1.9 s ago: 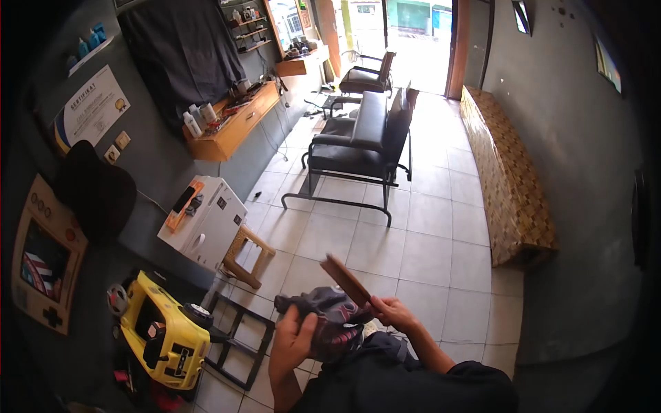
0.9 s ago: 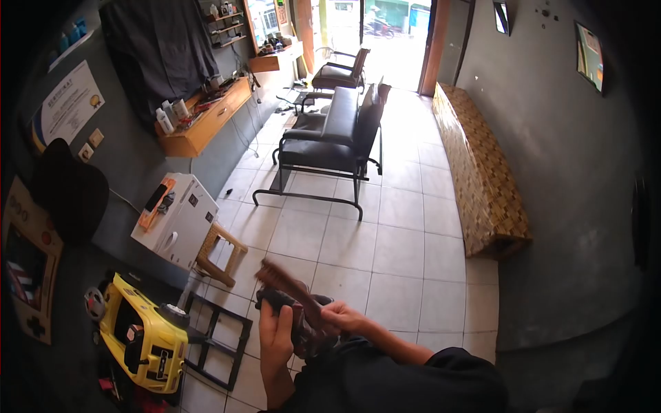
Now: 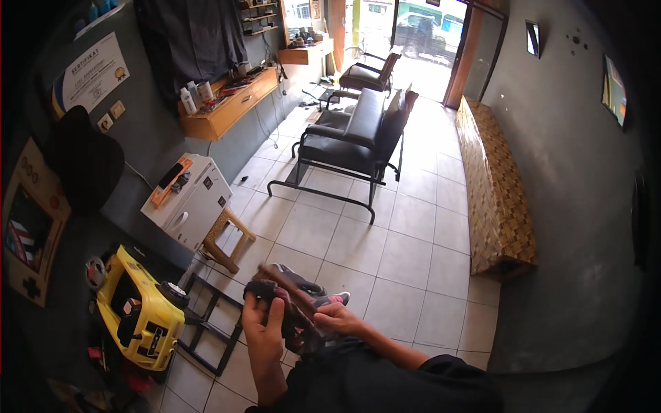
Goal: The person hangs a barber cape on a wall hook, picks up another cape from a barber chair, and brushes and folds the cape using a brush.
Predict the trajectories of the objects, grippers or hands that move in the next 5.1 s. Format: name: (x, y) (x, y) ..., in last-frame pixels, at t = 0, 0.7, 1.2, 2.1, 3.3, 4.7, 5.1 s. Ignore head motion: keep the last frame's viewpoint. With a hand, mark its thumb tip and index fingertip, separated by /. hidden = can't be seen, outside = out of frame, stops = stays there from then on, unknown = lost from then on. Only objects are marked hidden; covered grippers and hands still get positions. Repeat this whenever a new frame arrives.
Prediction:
dark patterned barber cape: (294, 315) (295, 313) (287, 308) (289, 295) (275, 291) (265, 287) (265, 292)
wooden hand brush: (290, 290) (295, 283) (317, 298) (317, 272) (321, 325) hidden (308, 281)
left hand: (276, 298)/(268, 282) (278, 292)/(265, 273) (258, 290)/(247, 273) (278, 302)/(243, 265) (261, 317)/(224, 272) (272, 327)/(227, 282) (268, 328)/(225, 283)
right hand: (315, 319)/(320, 329) (327, 299)/(321, 320) (332, 308)/(340, 316) (339, 295)/(335, 307) (331, 328)/(338, 330) (311, 325)/(317, 329) (332, 295)/(337, 310)

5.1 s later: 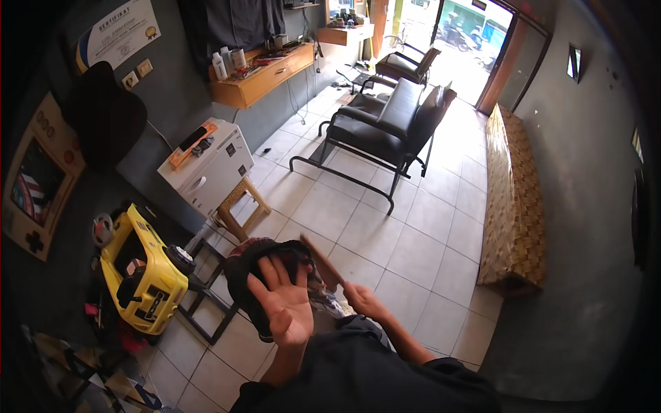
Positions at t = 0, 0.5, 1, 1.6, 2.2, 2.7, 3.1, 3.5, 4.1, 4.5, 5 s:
dark patterned barber cape: (287, 277) (295, 273) (307, 276) (324, 285) (326, 289) (328, 287) (332, 280) (330, 288) (338, 300) (332, 300) (345, 279)
wooden hand brush: (324, 265) (339, 319) (328, 291) (339, 243) (347, 272) (335, 299) (336, 249) (339, 294) (335, 260) (346, 258) (359, 254)
left hand: (286, 317)/(244, 262) (285, 323)/(250, 258) (314, 305)/(287, 252) (317, 279)/(305, 251) (315, 287)/(308, 260) (316, 287)/(307, 264) (346, 287)/(340, 272) (324, 292)/(320, 281) (340, 300)/(341, 288) (317, 318)/(319, 289) (332, 316)/(341, 298)
right hand: (348, 284)/(349, 299) (347, 318)/(358, 321) (334, 289)/(337, 308) (360, 274)/(354, 292) (361, 285)/(367, 292) (342, 301)/(340, 307) (363, 276)/(358, 286) (353, 298)/(358, 309) (376, 281)/(381, 300) (355, 315)/(364, 315) (389, 282)/(384, 303)

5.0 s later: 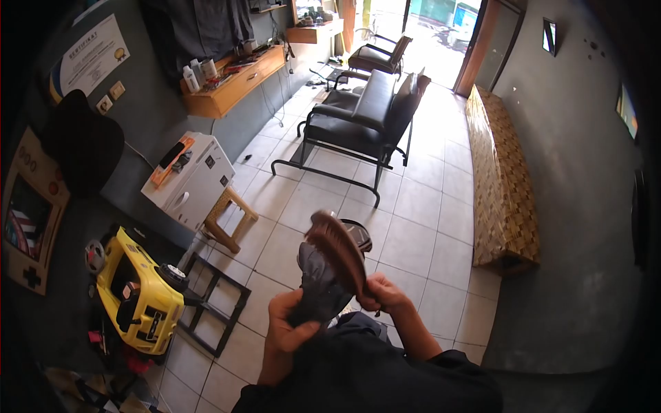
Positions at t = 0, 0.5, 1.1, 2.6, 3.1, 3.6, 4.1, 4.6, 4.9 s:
dark patterned barber cape: (322, 284) (312, 301) (316, 307) (293, 283) (286, 297) (287, 275) (289, 282) (281, 278) (276, 277)
wooden hand brush: (340, 255) (344, 304) (325, 307) (322, 259) (333, 293) (324, 279) (313, 263) (326, 303) (329, 272)
left hand: (314, 322)/(321, 303) (300, 332)/(301, 307) (299, 313)/(292, 290) (289, 305)/(272, 256) (272, 322)/(255, 260) (288, 321)/(266, 258) (286, 319)/(247, 266) (275, 325)/(227, 267) (272, 319)/(218, 256)
right hand: (372, 280)/(371, 301) (358, 309)/(365, 310) (338, 309)/(340, 314) (343, 284)/(341, 304) (348, 302)/(358, 305) (328, 292)/(331, 313) (342, 285)/(347, 299) (336, 314)/(350, 317) (334, 272)/(340, 290)

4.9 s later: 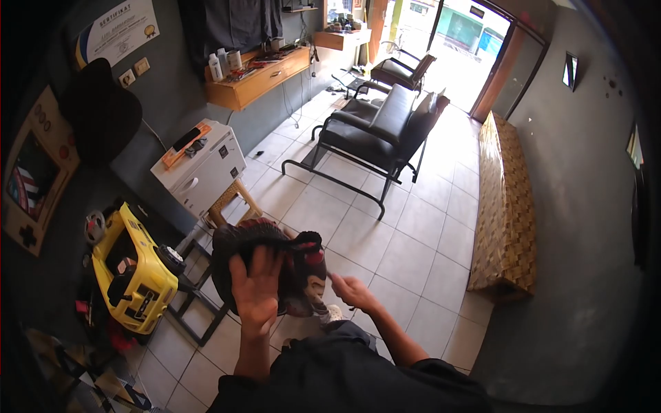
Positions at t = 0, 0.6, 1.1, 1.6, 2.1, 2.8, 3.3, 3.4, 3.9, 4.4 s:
dark patterned barber cape: (286, 268) (274, 262) (275, 256) (267, 260) (273, 259) (312, 265) (314, 281) (318, 290) (327, 297) (318, 287)
wooden hand brush: (329, 275) (331, 320) (301, 259) (322, 296) (308, 306) (346, 220) (338, 228) (331, 231) (335, 220) (331, 220)
left hand: (276, 309)/(231, 241) (254, 311)/(211, 236) (272, 301)/(225, 232) (256, 303)/(208, 236) (263, 293)/(222, 232) (311, 275)/(305, 239) (305, 270)/(300, 248) (313, 277)/(312, 251) (322, 278)/(323, 273) (304, 269)/(301, 272)
right hand: (335, 275)/(338, 294) (332, 319)/(345, 324) (322, 286)/(320, 305) (324, 300)/(330, 307) (314, 312)/(322, 318) (327, 279)/(332, 259) (333, 282)/(334, 274) (332, 285)/(332, 277) (347, 265)/(349, 261) (348, 262)/(349, 260)

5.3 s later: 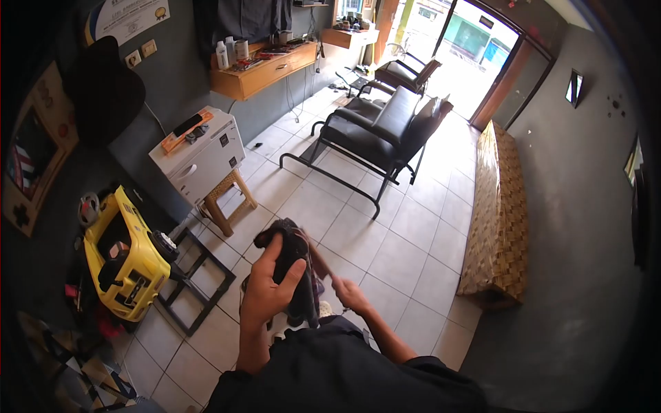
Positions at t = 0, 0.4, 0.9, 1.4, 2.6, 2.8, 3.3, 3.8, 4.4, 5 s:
dark patterned barber cape: (296, 274) (292, 270) (301, 270) (280, 276) (254, 277) (223, 305) (199, 325) (167, 339) (180, 339) (243, 293)
wooden hand brush: (319, 260) (309, 277) (321, 225) (317, 297) (286, 249) (272, 252) (242, 258) (278, 327) (292, 312) (307, 297)
left hand: (302, 261)/(295, 237) (304, 265)/(284, 236) (299, 270)/(287, 227) (275, 269)/(261, 227) (251, 273)/(241, 247) (214, 294)/(200, 268) (192, 313)/(172, 285) (161, 333)/(141, 308) (179, 340)/(147, 311) (259, 315)/(204, 273)
right hand: (335, 277)/(335, 291) (315, 286)/(309, 288) (344, 255)/(338, 278) (319, 299)/(327, 305) (299, 285)/(289, 290) (294, 315)/(292, 311) (259, 299)/(260, 315) (276, 326)/(285, 330) (281, 339)/(285, 336) (301, 307)/(305, 307)

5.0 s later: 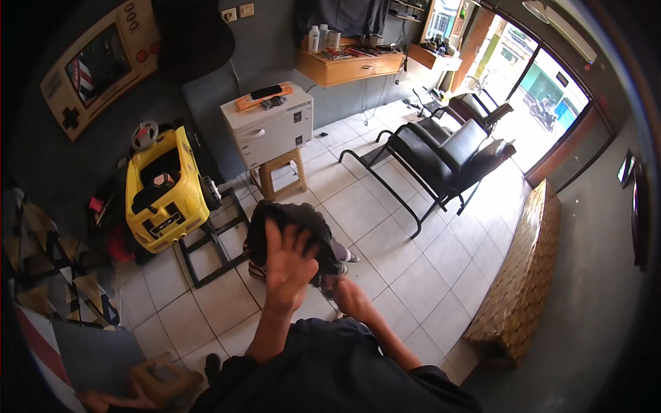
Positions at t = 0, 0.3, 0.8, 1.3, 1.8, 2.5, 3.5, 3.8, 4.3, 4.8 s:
dark patterned barber cape: (305, 240) (317, 236) (343, 226) (346, 227) (351, 229) (363, 248) (352, 252) (370, 252) (372, 262) (367, 268)
wooden hand brush: (337, 282) (347, 277) (347, 248) (386, 228) hidden hidden (354, 292) (408, 223) (365, 289) (349, 288)
left hand: (313, 264)/(272, 210) (317, 244)/(280, 200) (352, 242)/(319, 197) (355, 230)/(306, 193) (354, 238)/(305, 197) (359, 239)/(336, 197) (346, 249)/(338, 213) (376, 258)/(373, 221) (362, 259)/(366, 236) (358, 248)/(367, 237)
right hand: (338, 283)/(340, 285) (361, 294)/(362, 301) (352, 276)/(350, 277) (392, 259)/(384, 269) (357, 296)/(360, 301) (352, 298)/(356, 301) (364, 303)/(367, 309) (409, 257)/(393, 269) (374, 296)/(374, 304) (359, 296)/(360, 301)

